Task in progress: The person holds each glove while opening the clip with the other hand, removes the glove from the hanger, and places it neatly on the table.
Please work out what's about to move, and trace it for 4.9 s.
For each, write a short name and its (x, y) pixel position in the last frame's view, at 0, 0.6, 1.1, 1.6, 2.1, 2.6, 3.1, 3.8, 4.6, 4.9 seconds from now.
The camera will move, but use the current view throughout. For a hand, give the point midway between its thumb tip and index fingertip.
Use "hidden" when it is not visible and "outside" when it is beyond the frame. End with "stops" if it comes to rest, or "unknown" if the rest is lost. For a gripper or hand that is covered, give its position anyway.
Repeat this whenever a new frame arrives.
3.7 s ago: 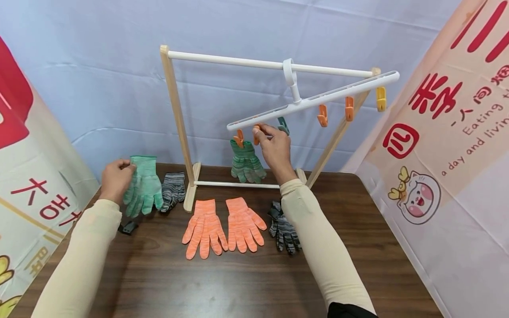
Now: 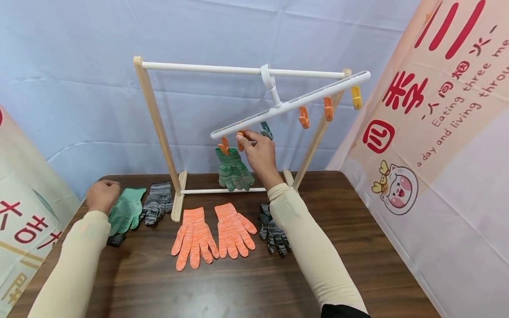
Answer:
darker green striped glove: (233, 170) (233, 170) (233, 170) (233, 170) (233, 170) (224, 170) (216, 169) (212, 162) (209, 165) (208, 165)
white hanger with colored clips: (285, 107) (285, 107) (285, 107) (284, 107) (283, 108) (283, 110) (278, 111) (272, 112) stops
right hand: (245, 133) (244, 134) (244, 134) (244, 133) (242, 134) (240, 135) (236, 135) (232, 145) (220, 148) (219, 150)

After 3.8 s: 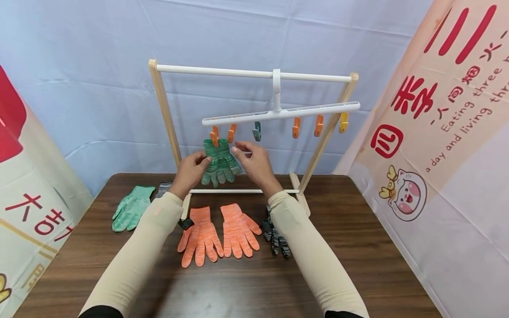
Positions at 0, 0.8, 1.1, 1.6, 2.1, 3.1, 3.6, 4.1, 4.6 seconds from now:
darker green striped glove: (220, 162) (217, 164) (217, 164) (219, 166) (216, 167) (215, 168) (217, 169) (214, 173) (205, 181)
left hand: (216, 160) (216, 163) (217, 164) (219, 164) (220, 164) (219, 164) (218, 159) (216, 159) (207, 166)
right hand: (240, 146) (228, 148) (227, 150) (231, 149) (225, 139) (222, 132) (221, 132) (223, 134) (224, 134)

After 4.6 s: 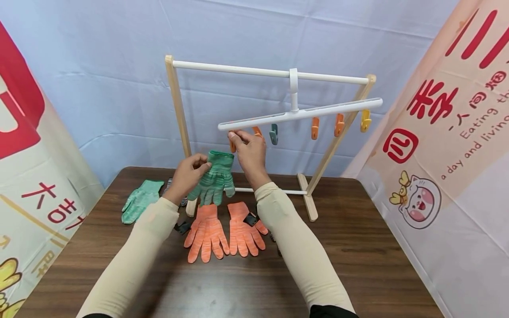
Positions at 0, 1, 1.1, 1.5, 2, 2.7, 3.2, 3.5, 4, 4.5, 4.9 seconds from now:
darker green striped glove: (216, 178) (203, 184) (203, 185) (199, 187) (194, 190) (183, 195) (178, 200) (177, 203) (175, 210) (172, 216) (170, 220)
left hand: (218, 163) (205, 169) (204, 170) (200, 172) (196, 173) (185, 177) (181, 183) (180, 185) (178, 191) (177, 196) (175, 200)

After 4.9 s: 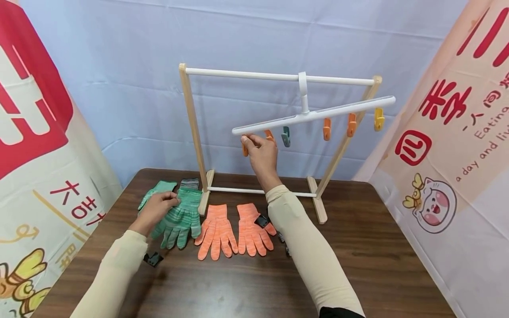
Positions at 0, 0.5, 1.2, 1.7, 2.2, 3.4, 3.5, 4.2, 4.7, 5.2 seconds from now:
darker green striped glove: (182, 218) (181, 223) (180, 229) (179, 230) (178, 233) stops
left hand: (187, 200) (186, 204) (184, 212) (182, 215) (181, 217) (183, 202) (186, 198) (206, 184) (212, 184) (216, 185)

